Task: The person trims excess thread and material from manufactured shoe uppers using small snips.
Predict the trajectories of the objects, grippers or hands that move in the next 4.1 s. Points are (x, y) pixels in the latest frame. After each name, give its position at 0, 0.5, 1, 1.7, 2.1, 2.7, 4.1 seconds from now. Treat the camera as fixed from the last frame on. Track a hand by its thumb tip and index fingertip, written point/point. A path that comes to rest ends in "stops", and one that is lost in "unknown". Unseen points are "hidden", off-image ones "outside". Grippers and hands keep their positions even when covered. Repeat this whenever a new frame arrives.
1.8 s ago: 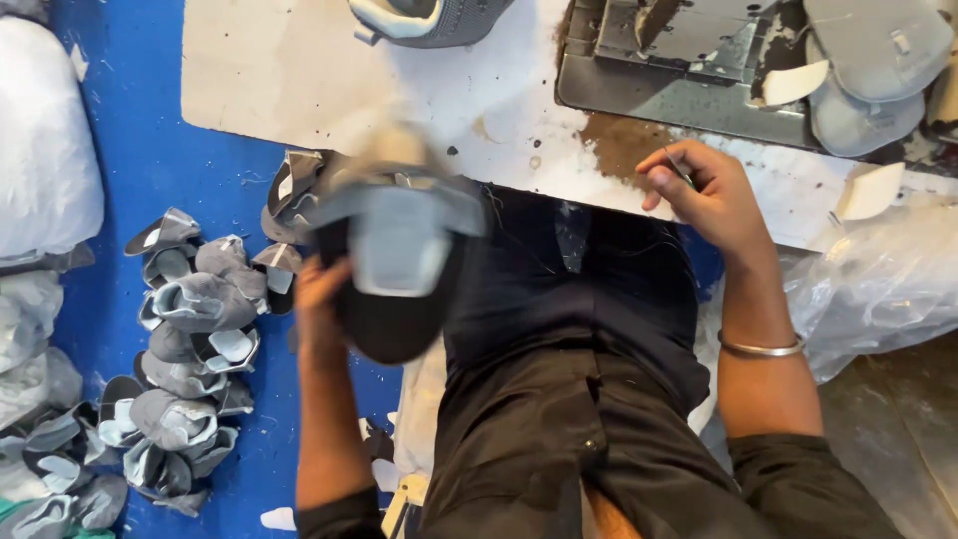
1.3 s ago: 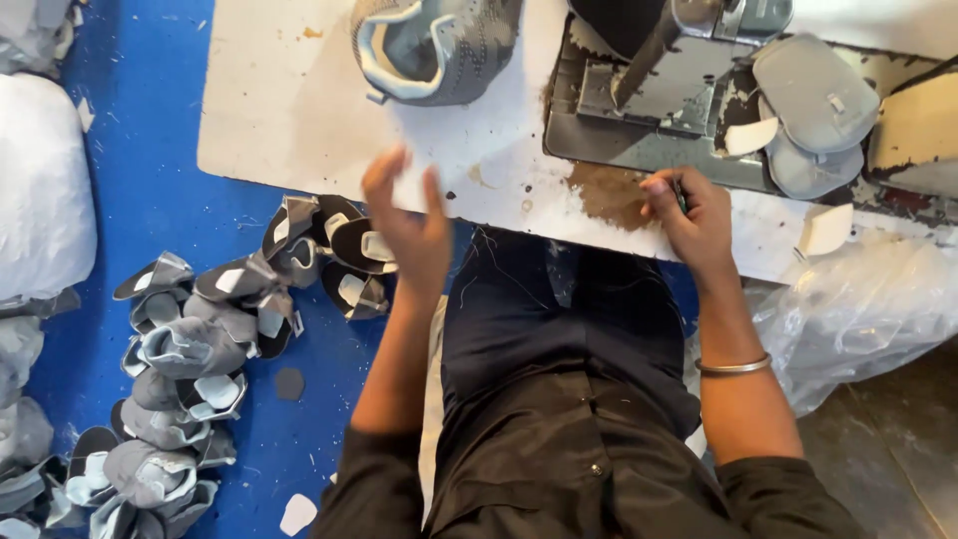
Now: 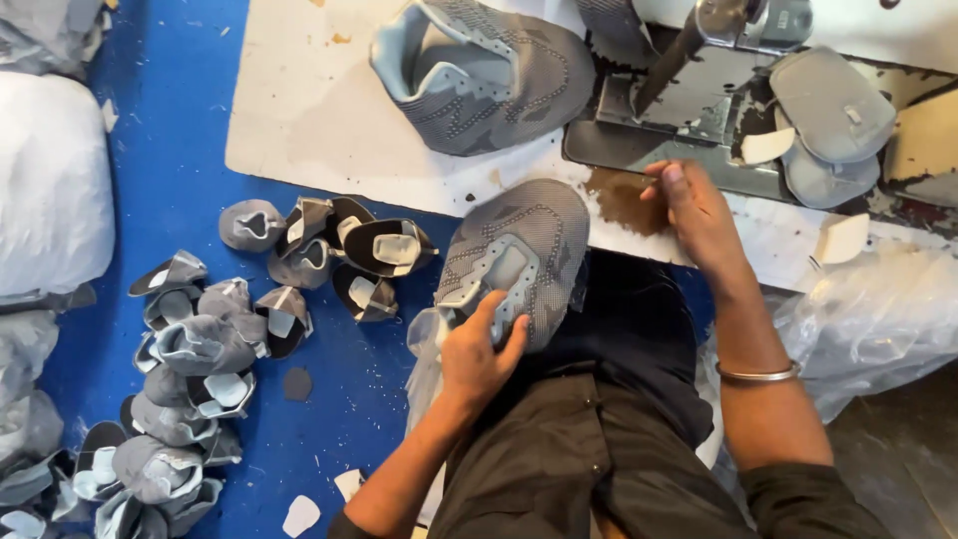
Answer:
gray knit shoe upper: (513, 269) (505, 248) (506, 251) hidden hidden hidden hidden
gray knit shoe upper: (482, 78) (482, 78) (484, 75) (528, 147) (542, 131) (539, 125) (525, 132)
small green-handled thread snips: hidden hidden hidden (642, 190) (632, 198) (638, 191) (583, 173)
left hand: (522, 319)/(500, 293) (525, 299)/(500, 275) (527, 304)/(502, 276) (502, 194)/(495, 157) (532, 192)/(520, 155) (544, 172)/(555, 159) (531, 176)/(520, 170)
right hand: (669, 167)/(647, 174) (529, 152)/(555, 146) (517, 151)/(551, 141) (617, 192)/(624, 191) (601, 213)/(608, 220) (617, 194)/(609, 188) (565, 180)/(582, 158)

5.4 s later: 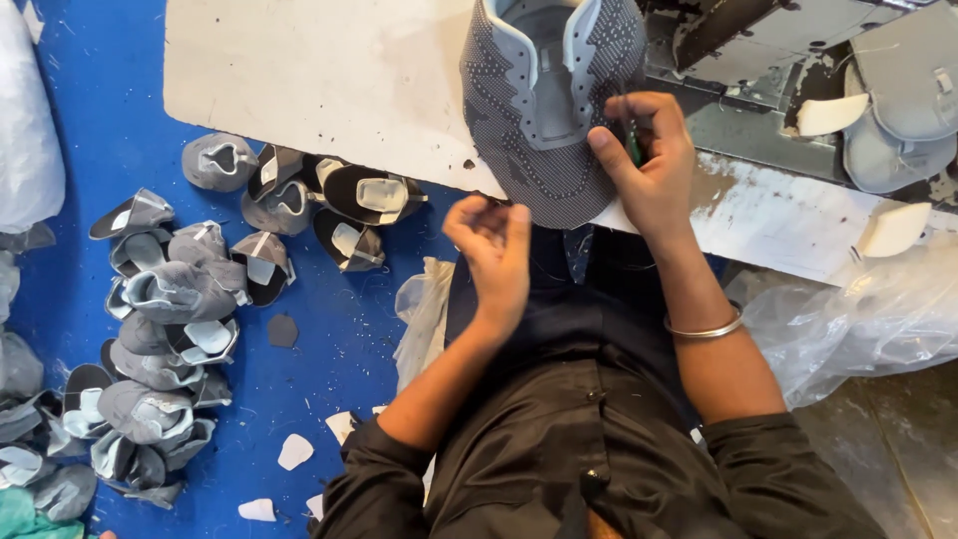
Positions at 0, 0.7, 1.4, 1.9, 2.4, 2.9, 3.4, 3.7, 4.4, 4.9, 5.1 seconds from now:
gray knit shoe upper: (552, 105) (537, 100) (536, 99) (535, 101) (529, 102) (520, 104) (525, 102) (525, 102) (515, 104) stops
small green-handled thread snips: (630, 132) (665, 124) (615, 146) (583, 160) (582, 157) (599, 149) (591, 158) (582, 162) (608, 144) (569, 159) (553, 159)
left hand: (517, 213)/(480, 200) (561, 220)/(582, 189) (543, 157)/(545, 147) (527, 141)/(528, 137) (509, 141)/(507, 143) (503, 140)/(498, 135) (542, 147)/(543, 139) (538, 152)/(542, 140) (549, 178)/(515, 157) (499, 169)/(499, 155) (488, 162)/(490, 153)
right hand: (598, 130)/(619, 107) (623, 126)/(643, 109) (593, 156)/(593, 114) (566, 166)/(585, 143) (567, 161)/(585, 145) (578, 153)/(597, 137) (574, 165)/(598, 137) (571, 173)/(588, 149) (592, 152)/(609, 129) (554, 177)/(571, 144) (540, 180)/(557, 150)

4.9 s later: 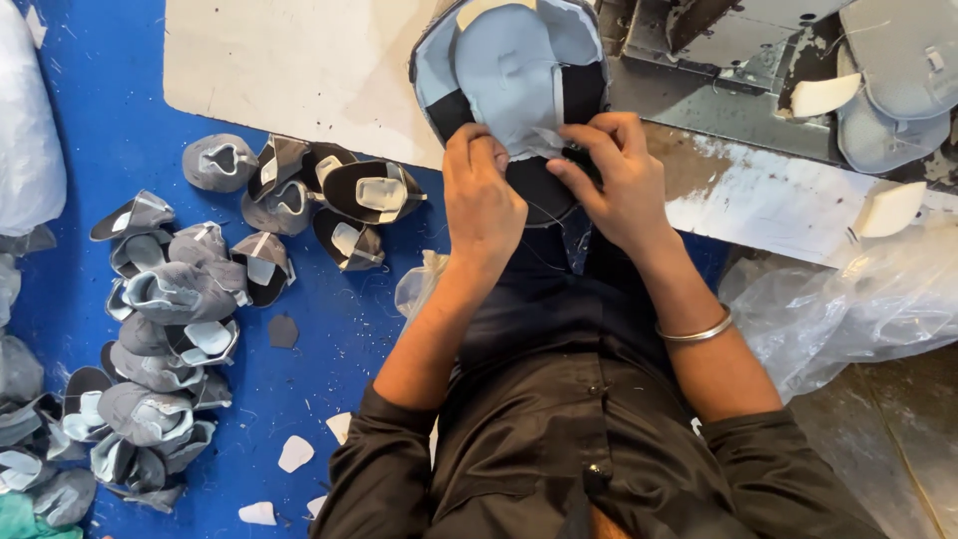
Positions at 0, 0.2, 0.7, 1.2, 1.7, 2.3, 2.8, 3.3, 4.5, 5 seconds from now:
gray knit shoe upper: (512, 93) (512, 93) (514, 95) (536, 104) (532, 103) (524, 105) (525, 104) (526, 106) (528, 140) (538, 149)
small green-handled thread snips: (566, 147) (550, 147) (550, 158) (578, 171) (561, 101) (558, 98) (560, 98) (547, 97) (577, 109) (581, 110)
left hand: (497, 158)/(497, 143) (486, 150)/(487, 141) (477, 119)/(474, 112) (528, 91)/(529, 87) (518, 91)/(521, 86) (511, 87)/(506, 80) (517, 95)/(505, 79) (510, 91)/(508, 84) (440, 119)/(444, 120) (481, 149)/(480, 139)
right hand: (551, 165)/(568, 131) (537, 167)/(554, 138) (535, 176)/(548, 146) (572, 187)/(582, 156) (551, 107)/(572, 94) (548, 111)/(572, 87) (550, 102)/(577, 79) (533, 104)/(554, 78) (555, 111)/(572, 92) (569, 117)/(574, 101)

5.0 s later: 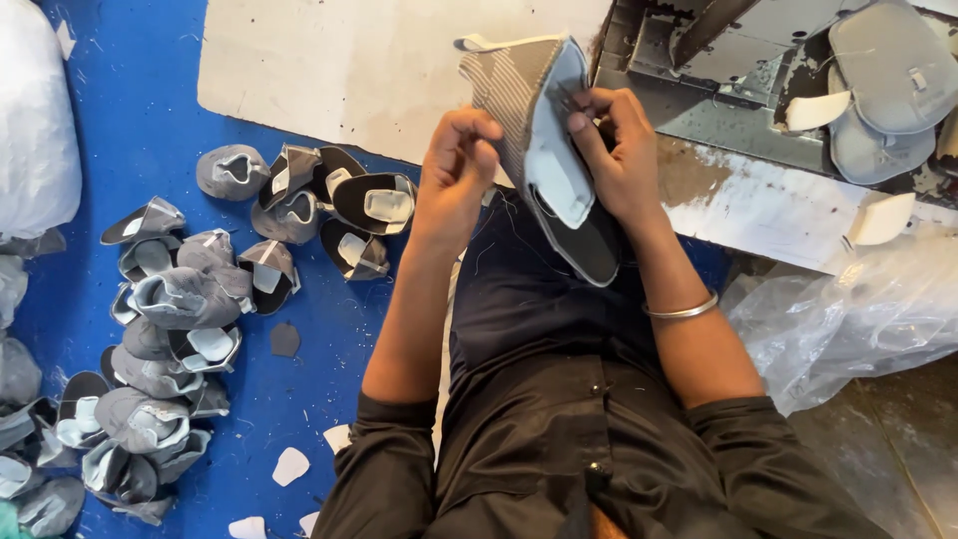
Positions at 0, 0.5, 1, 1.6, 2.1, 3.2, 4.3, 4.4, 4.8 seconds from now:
gray knit shoe upper: (545, 147) (511, 152) (531, 200) (533, 212) (551, 155) (570, 108) (548, 120) stops
small green-handled thread snips: (587, 111) (644, 212) (634, 240) (633, 239) (639, 219) (653, 135) (585, 138) (588, 138) (563, 116)
left hand: (492, 145)/(490, 135) (549, 202)/(528, 176) (572, 247)/(558, 222) (571, 254)/(559, 230) (559, 194)/(541, 109) (543, 92)/(555, 78) (517, 116)/(517, 112) (517, 115)/(519, 112) (520, 125)/(518, 121)
right hand: (575, 117)/(580, 102) (614, 227)/(637, 187) (609, 257)/(630, 220) (620, 252)/(635, 222) (601, 239)/(618, 190) (616, 146)/(629, 135) (570, 145)/(594, 120) (573, 153)/(599, 128) (555, 132)/(574, 116)

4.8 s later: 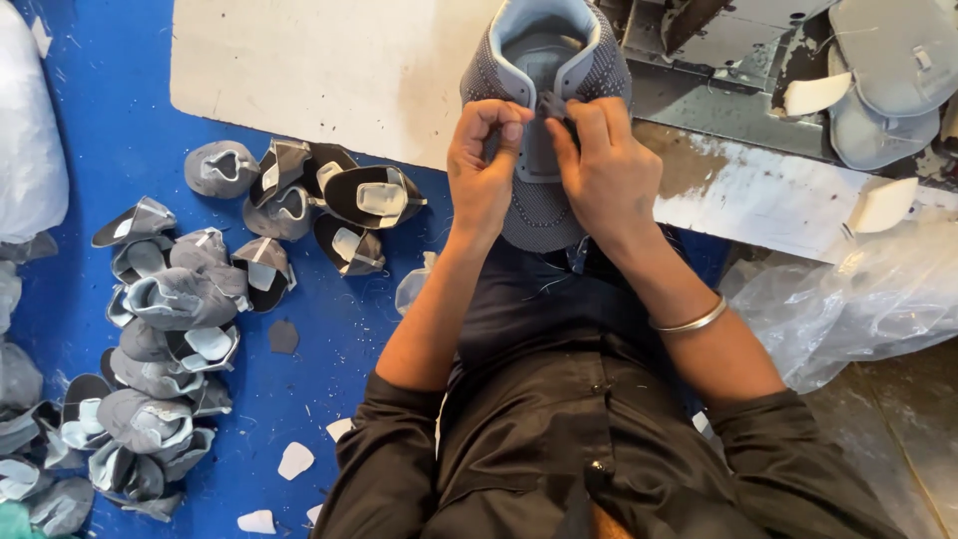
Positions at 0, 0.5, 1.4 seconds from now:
gray knit shoe upper: (545, 117) (546, 119) (470, 146)
small green-handled thread snips: (558, 111) (690, 101) (678, 126)
left hand: (515, 121)/(513, 117) (463, 191)/(440, 183) (423, 217)/(430, 184)
right hand: (550, 127)/(570, 111) (664, 112)/(665, 97) (663, 133)/(645, 137)

